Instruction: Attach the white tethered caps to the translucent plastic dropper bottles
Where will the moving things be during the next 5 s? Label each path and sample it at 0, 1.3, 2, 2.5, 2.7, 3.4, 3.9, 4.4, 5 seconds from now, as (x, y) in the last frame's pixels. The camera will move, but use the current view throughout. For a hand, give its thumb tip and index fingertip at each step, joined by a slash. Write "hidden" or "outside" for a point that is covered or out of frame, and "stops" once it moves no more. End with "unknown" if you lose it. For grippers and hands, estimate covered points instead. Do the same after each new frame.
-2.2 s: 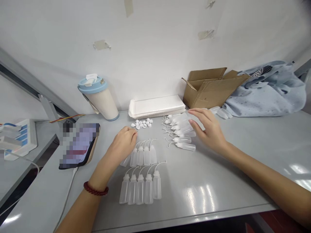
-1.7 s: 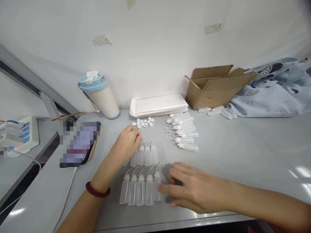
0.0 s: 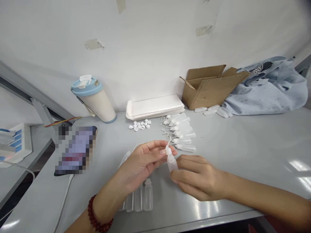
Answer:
translucent dropper bottle: (172, 162) (173, 165) (174, 154) (177, 152) (177, 152) (178, 152) (178, 154) (179, 154) (179, 157)
small white cap: (167, 150) (167, 151) (166, 149) (167, 151) (168, 152) (170, 152) (170, 154) (171, 154) (172, 157)
left hand: (167, 149)/(170, 145) (168, 149)/(170, 152) (168, 149)/(168, 147) (166, 147)/(162, 165) (168, 150)/(164, 165) (172, 155)/(170, 169) (173, 154)/(167, 172) (173, 155)/(173, 164) (172, 157)/(168, 173)
right hand: (179, 177)/(173, 179) (180, 172)/(186, 171) (173, 159)/(173, 152) (176, 155)/(171, 151) (177, 152)/(170, 151) (180, 145)/(181, 160) (182, 157)/(173, 155) (178, 152)/(174, 158) (182, 156)/(177, 162)

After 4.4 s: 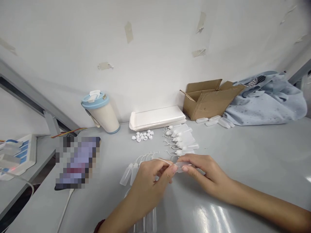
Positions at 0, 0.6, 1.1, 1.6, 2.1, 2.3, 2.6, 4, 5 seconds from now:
translucent dropper bottle: (182, 167) (183, 170) (183, 166) (184, 170) (184, 129) (180, 123) (176, 125) stops
translucent dropper bottle: hidden (154, 163) (154, 163) (154, 163) (154, 163) (154, 163) (154, 163) (165, 155) (172, 162)
small white cap: (174, 166) (175, 170) (174, 168) (177, 172) (178, 128) (173, 123) (170, 126) stops
small white cap: hidden hidden hidden hidden hidden hidden hidden (147, 150) (163, 158)
left hand: (176, 167)/(177, 178) (176, 170)/(172, 188) (176, 166)/(173, 188) (175, 175)/(171, 192) (137, 143)/(141, 142) (131, 142)/(135, 138) (133, 144)/(138, 141) (148, 143)/(145, 144) (162, 158)/(160, 151)
right hand: (182, 165)/(178, 171) (186, 169)/(181, 175) (181, 165)/(175, 167) (181, 163)/(184, 178) (192, 130)/(183, 126) (182, 123)/(178, 120) (177, 120)/(173, 120) (170, 168)/(164, 169) (177, 160)/(178, 167)

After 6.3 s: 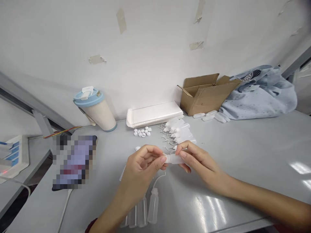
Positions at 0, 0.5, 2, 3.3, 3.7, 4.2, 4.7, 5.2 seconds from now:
translucent dropper bottle: (175, 159) (177, 156) (182, 164) (178, 166) (177, 163) (184, 138) (185, 144) (186, 146)
small white cap: (166, 158) (167, 158) (170, 164) (167, 164) (168, 164) (176, 138) (177, 146) (178, 146)
left hand: (166, 156)/(164, 157) (165, 160)/(163, 167) (172, 166)/(170, 188) (168, 159)/(166, 184) (167, 165)/(167, 179) (148, 147)/(150, 150) (137, 148)/(140, 147) (137, 150)/(138, 148)
right hand: (181, 152)/(178, 159) (178, 144)/(178, 154) (184, 167)/(174, 163) (180, 173)/(173, 161) (180, 161)/(174, 165) (187, 137)/(181, 139) (183, 146)/(183, 144) (185, 143)/(187, 144)

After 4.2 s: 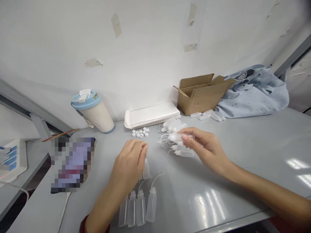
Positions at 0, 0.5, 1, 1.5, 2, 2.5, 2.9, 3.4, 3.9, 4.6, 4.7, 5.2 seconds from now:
translucent dropper bottle: (180, 137) (182, 143) (183, 145) (182, 149) (182, 149) (182, 149) hidden hidden hidden hidden hidden hidden
translucent dropper bottle: (151, 206) (151, 206) (151, 206) (150, 206) (163, 176) (165, 169) (168, 165) (173, 164) (175, 163) (172, 161) (172, 160) (175, 162)
small white cap: (172, 137) (174, 145) (175, 146) (173, 148) (173, 148) (173, 148) hidden hidden hidden hidden hidden hidden
small white cap: (135, 149) (136, 149) (136, 149) (138, 147) (146, 145) (160, 158) (160, 157) (163, 159) (164, 161) (165, 163) (165, 163) (167, 165)
left hand: (145, 147)/(148, 150) (135, 149)/(138, 148) (135, 150)/(136, 148) (140, 147)/(142, 146) (146, 145)/(149, 143) (162, 155)/(162, 158) (161, 155)/(161, 152) (164, 154)/(165, 164) (166, 157)/(167, 172) (169, 165)/(170, 167) (169, 164)/(169, 167) (169, 165)/(165, 184)
right hand: (183, 136)/(177, 138) (180, 145)/(179, 143) (182, 142)/(184, 143) outside/(147, 216) (166, 190)/(165, 187) (173, 184)/(173, 189) (173, 163)/(177, 167) (174, 157)/(176, 160) (174, 154)/(176, 158) (170, 153)/(179, 165) (171, 152)/(179, 165) (174, 158)/(173, 164)

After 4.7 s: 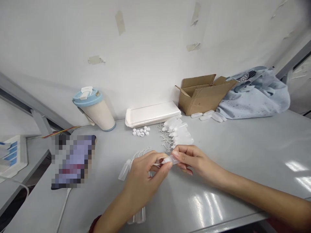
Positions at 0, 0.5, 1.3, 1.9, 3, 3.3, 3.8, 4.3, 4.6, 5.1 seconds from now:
translucent dropper bottle: (174, 159) (177, 160) (180, 172) (177, 162) (176, 146) (182, 134) hidden hidden hidden hidden
translucent dropper bottle: (146, 167) (146, 167) (146, 167) (146, 167) (146, 167) (146, 167) (146, 167) (146, 167) (149, 164) (159, 158)
small white cap: (166, 161) (169, 163) (170, 170) (168, 166) (168, 148) (174, 134) hidden hidden hidden hidden
left hand: (170, 163)/(169, 166) (170, 164)/(165, 182) (174, 169)/(172, 195) (171, 169)/(163, 182) (162, 154)/(163, 155) (145, 138)/(148, 135) (153, 140)/(153, 134) (149, 141)/(153, 140) (145, 142)/(151, 143) (144, 140)/(147, 137)
right hand: (172, 151)/(180, 164) (175, 157)/(174, 163) (179, 183)/(169, 170) (175, 156)/(176, 167) (176, 145)/(171, 144) (182, 128)/(179, 124) (179, 141)/(171, 138) (159, 197)/(145, 183) (158, 190)/(146, 177) (160, 171)/(158, 168)

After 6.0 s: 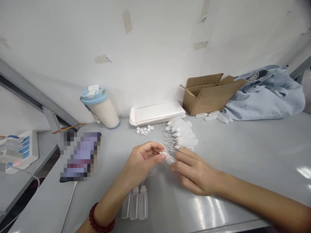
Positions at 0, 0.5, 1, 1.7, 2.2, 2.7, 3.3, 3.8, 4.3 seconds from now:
translucent dropper bottle: (171, 161) (171, 160) (171, 160) (173, 162) (178, 157) (175, 153) (175, 153) (178, 153) (178, 155)
small white cap: (164, 154) (163, 154) (164, 155) (164, 156) (167, 156) (163, 153) (164, 153) (169, 157) (172, 158)
left hand: (167, 155)/(165, 150) (165, 156)/(165, 149) (165, 157)/(167, 153) (167, 157)/(169, 155) (171, 159)/(171, 161) (168, 157)/(170, 158) (165, 151)/(169, 166) (170, 160)/(167, 172) (169, 163)/(172, 168)
right hand: (181, 170)/(174, 174) (181, 169)/(176, 175) (182, 168)/(177, 174) (182, 165)/(178, 174) (183, 147)/(180, 157) (178, 154)/(174, 155) (180, 155)/(174, 150) (181, 149)/(179, 156) (178, 147)/(181, 158)

